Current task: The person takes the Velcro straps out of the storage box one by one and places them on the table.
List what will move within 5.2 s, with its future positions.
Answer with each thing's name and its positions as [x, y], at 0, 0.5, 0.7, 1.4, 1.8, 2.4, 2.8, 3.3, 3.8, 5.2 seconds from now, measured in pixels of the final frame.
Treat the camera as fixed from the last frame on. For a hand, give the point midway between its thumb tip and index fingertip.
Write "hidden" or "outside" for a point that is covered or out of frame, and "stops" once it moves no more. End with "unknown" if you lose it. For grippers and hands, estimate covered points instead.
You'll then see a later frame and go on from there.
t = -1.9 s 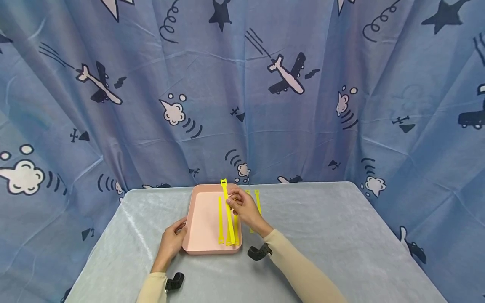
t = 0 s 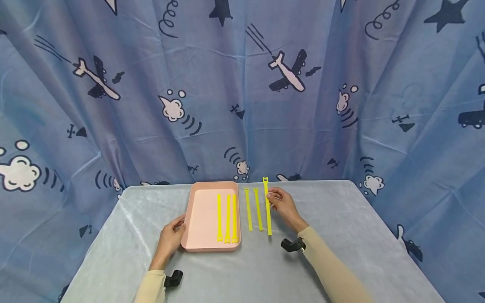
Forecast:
right hand: [275, 193] [278, 193] [278, 194] [277, 197] [276, 198] [278, 196] [276, 192] [265, 192] [254, 196] [228, 206]

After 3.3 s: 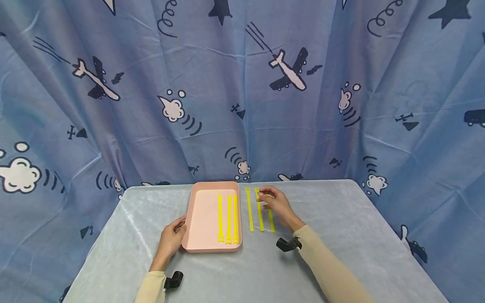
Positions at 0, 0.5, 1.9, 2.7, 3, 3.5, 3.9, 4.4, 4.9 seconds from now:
right hand: [266, 192] [255, 197] [229, 207] [223, 217] [223, 220] [225, 222] stops

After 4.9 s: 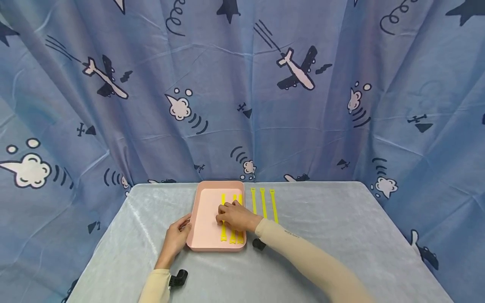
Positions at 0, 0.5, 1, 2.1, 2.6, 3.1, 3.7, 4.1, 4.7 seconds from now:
yellow Velcro strap: [224, 218] [223, 218] [223, 218] [216, 215] [215, 216] [226, 218] [230, 211] [235, 211] [246, 211]
right hand: [230, 224] [229, 222] [228, 223] [225, 215] [225, 212] [228, 205] [235, 199] [241, 198] [253, 198]

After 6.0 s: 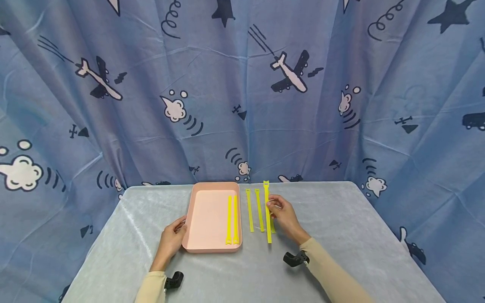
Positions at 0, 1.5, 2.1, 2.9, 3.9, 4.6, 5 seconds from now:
yellow Velcro strap: [268, 212] [282, 210] stops
right hand: [275, 200] [290, 201] [289, 203] [290, 200] [270, 202] [255, 204] [248, 204]

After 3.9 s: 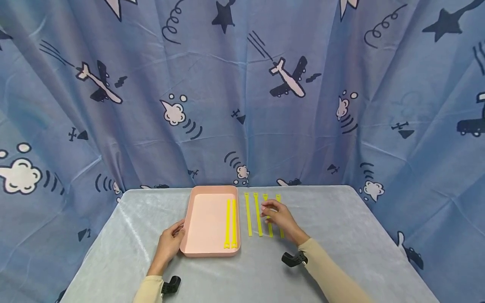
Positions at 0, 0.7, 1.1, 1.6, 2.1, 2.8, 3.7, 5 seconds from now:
right hand: [269, 206] [254, 208] [246, 207] [238, 210] [232, 216] [229, 226] [233, 233] [230, 231]

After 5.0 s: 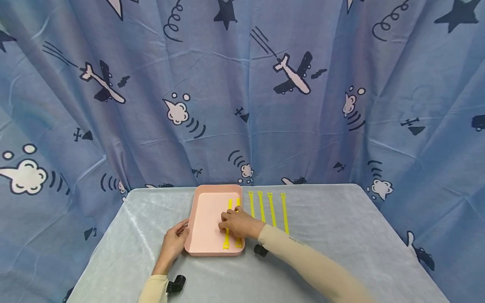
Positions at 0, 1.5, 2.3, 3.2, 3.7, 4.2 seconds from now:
yellow Velcro strap: [228, 224] [220, 225] [221, 219] [229, 222] [234, 218] [245, 219]
right hand: [234, 231] [228, 225] [228, 217] [234, 209] [240, 205] [251, 202]

